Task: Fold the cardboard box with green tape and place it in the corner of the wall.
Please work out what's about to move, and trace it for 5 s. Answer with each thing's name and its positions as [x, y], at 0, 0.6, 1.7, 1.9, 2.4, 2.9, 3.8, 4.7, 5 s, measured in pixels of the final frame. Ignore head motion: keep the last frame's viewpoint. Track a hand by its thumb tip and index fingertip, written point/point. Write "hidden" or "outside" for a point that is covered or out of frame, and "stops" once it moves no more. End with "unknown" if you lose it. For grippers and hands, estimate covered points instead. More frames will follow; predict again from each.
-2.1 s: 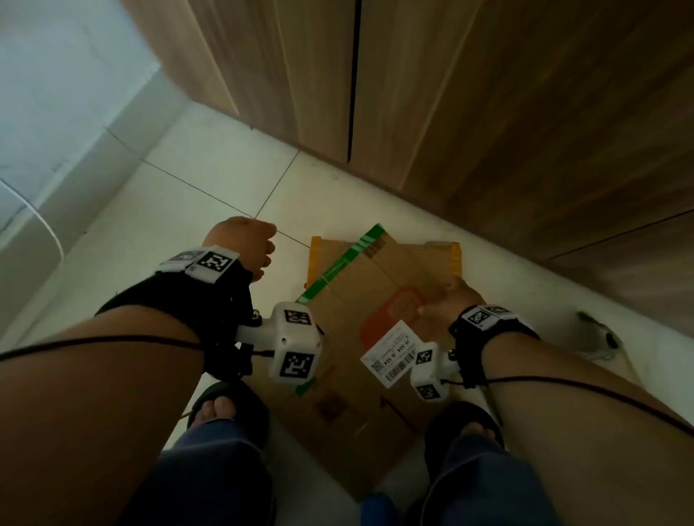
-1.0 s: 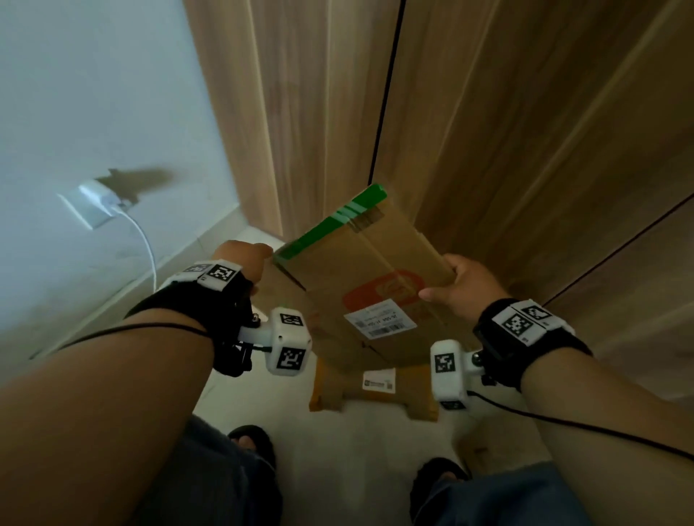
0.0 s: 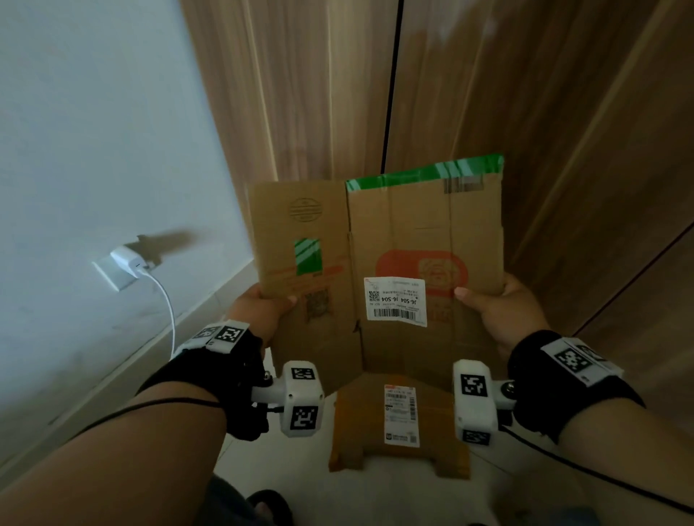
cardboard box with green tape: [377, 277] [360, 272] [365, 282] [361, 282] [360, 284] [372, 274] [285, 260] [283, 327] [274, 313]
left hand: [301, 296]/[292, 287] [333, 271]/[336, 285] [327, 281]/[336, 279] [331, 279]/[327, 269] [320, 287]/[324, 276] [327, 284]/[322, 277] [259, 268]/[252, 267] [240, 340]/[242, 344] [240, 341]/[240, 343]
right hand: [450, 285]/[464, 268] [371, 296]/[373, 284] [399, 296]/[400, 282] [395, 298]/[416, 271] [405, 297]/[406, 286] [404, 294]/[417, 273] [349, 305]/[357, 300] [324, 337]/[329, 346] [314, 332]/[331, 329]

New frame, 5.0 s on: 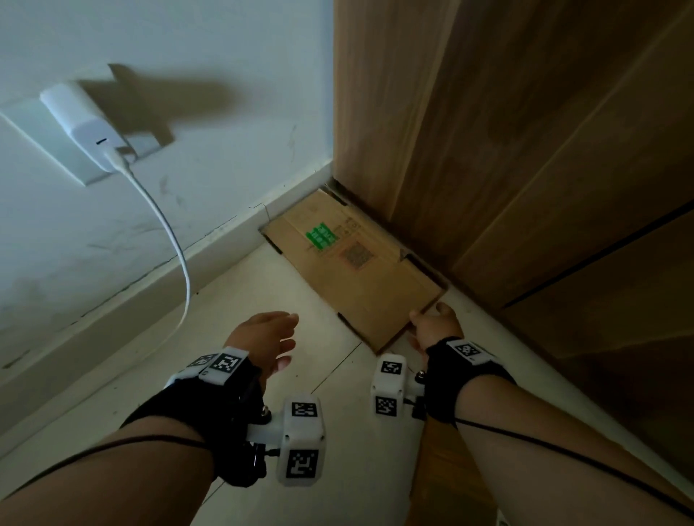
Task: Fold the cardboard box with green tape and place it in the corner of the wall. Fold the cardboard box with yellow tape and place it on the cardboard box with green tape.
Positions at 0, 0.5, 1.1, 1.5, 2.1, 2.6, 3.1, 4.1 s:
cardboard box with yellow tape: [450, 483] [450, 483] [493, 478] [497, 480] [479, 452] [457, 384] [423, 322] [393, 288]
left hand: [296, 317]/[296, 315] [304, 317]/[303, 317] [367, 329]/[367, 327] [406, 345]/[409, 346] [403, 353]/[394, 352] [387, 355]/[361, 325] [353, 313]/[344, 302] [355, 341]/[344, 318]
right hand: [408, 310]/[430, 306] [405, 334]/[421, 313] [543, 439]/[567, 439] [567, 498]/[621, 517] [581, 468]/[585, 462] [576, 414]/[578, 412] [472, 439]/[515, 349] [463, 352]/[461, 341]

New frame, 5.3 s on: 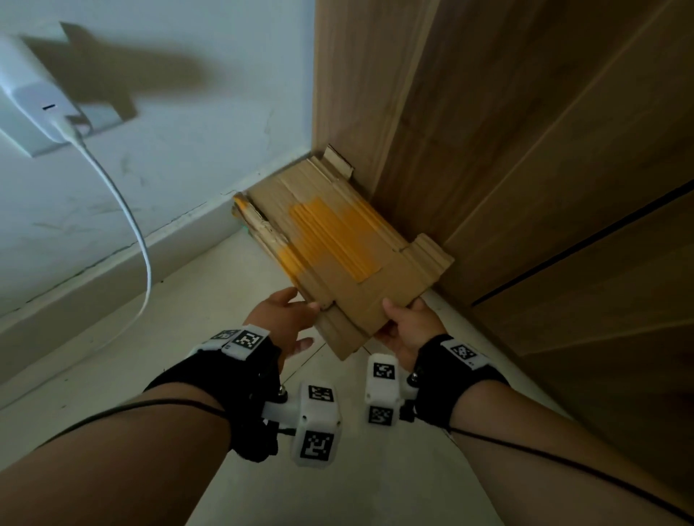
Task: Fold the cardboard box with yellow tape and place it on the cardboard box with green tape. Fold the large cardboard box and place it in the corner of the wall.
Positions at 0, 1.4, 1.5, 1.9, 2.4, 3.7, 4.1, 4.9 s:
cardboard box with yellow tape: [336, 247] [302, 206] stops
left hand: [316, 308]/[299, 291] [339, 306]/[328, 277] [357, 302]/[343, 268] [641, 269]/[574, 199] unknown
right hand: [382, 302]/[387, 291] [391, 325]/[407, 298] [417, 332]/[436, 303] [662, 389]/[670, 336] outside outside outside unknown

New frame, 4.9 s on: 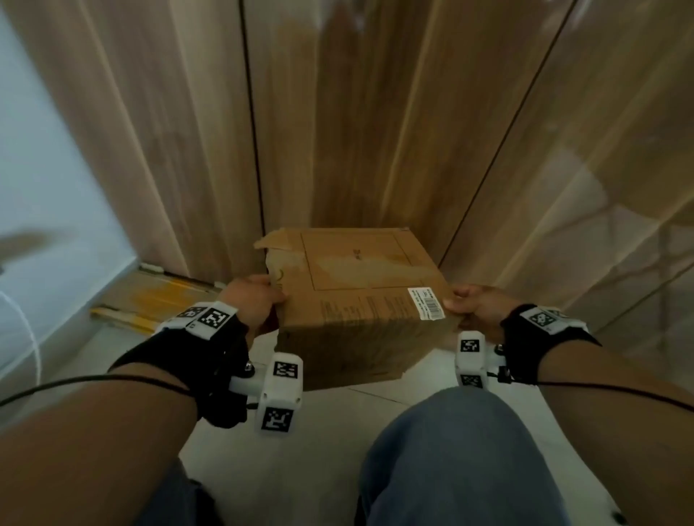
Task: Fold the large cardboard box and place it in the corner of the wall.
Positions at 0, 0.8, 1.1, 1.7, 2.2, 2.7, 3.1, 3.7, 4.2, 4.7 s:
large brown printed cardboard box: [356, 304] [248, 247] [215, 238] [217, 279] [176, 291] [179, 286] [159, 273] [146, 234] [176, 254] [159, 241]
left hand: [286, 291]/[287, 285] [155, 275]/[146, 245] [191, 265]/[160, 284] [113, 274]/[144, 298] [56, 312]/[69, 318] [33, 322]/[64, 313] [60, 321]/[61, 318] [141, 271]/[177, 271] [153, 274]/[158, 304] [144, 285]/[126, 285]
right hand: [440, 304]/[429, 295] [308, 298]/[306, 275] [276, 282]/[278, 261] [238, 313]/[191, 289] [292, 290]/[319, 290] [299, 279]/[320, 282] [254, 261]/[278, 231] [157, 337]/[159, 263] [207, 253]/[224, 218] [222, 237]/[243, 206]

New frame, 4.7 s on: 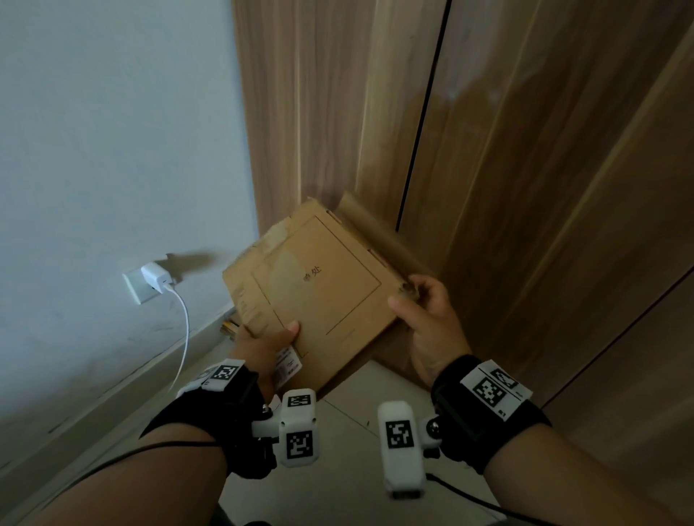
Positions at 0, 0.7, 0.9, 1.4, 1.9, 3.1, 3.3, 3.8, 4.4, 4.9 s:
large brown printed cardboard box: [323, 291] [330, 308] [328, 307] [340, 313] [361, 333] [373, 410] [382, 415] [388, 410] stops
left hand: [297, 325]/[279, 319] [307, 339]/[264, 302] [302, 333]/[253, 294] [355, 337]/[312, 307] [337, 332]/[349, 345] [347, 432]/[342, 408] [356, 435]/[353, 421] [376, 441]/[363, 421] [380, 449]/[367, 422] [400, 450]/[381, 421]
right hand: [384, 301]/[407, 274] [380, 309]/[396, 286] [389, 303]/[389, 297] [384, 307]/[372, 314] [387, 326]/[373, 334] [381, 400]/[378, 418] [383, 400]/[399, 424] [384, 406]/[415, 410] [389, 406]/[423, 404] [407, 405]/[416, 412]

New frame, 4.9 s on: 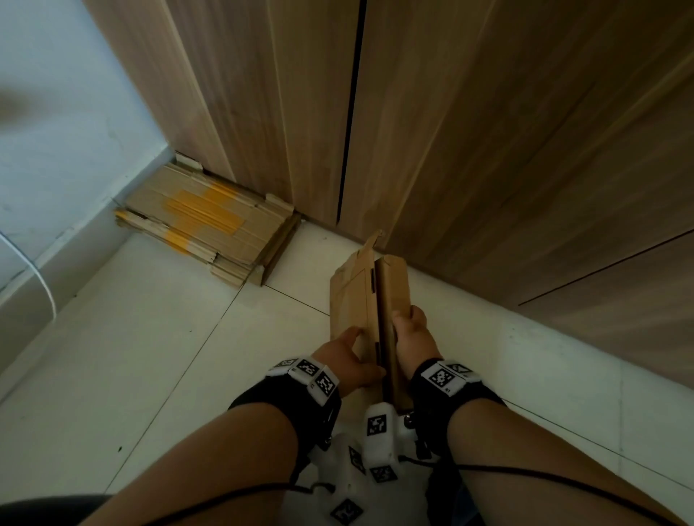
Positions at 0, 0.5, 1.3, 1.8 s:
large brown printed cardboard box: [369, 314] [358, 309] [264, 262] [204, 218]
left hand: [384, 369]/[357, 326] [393, 369]/[350, 333] [249, 298]/[239, 286] [188, 270]/[178, 253]
right hand: [391, 308]/[402, 309] [361, 312]/[377, 314] [336, 322]/[341, 340] [274, 267]/[261, 275]

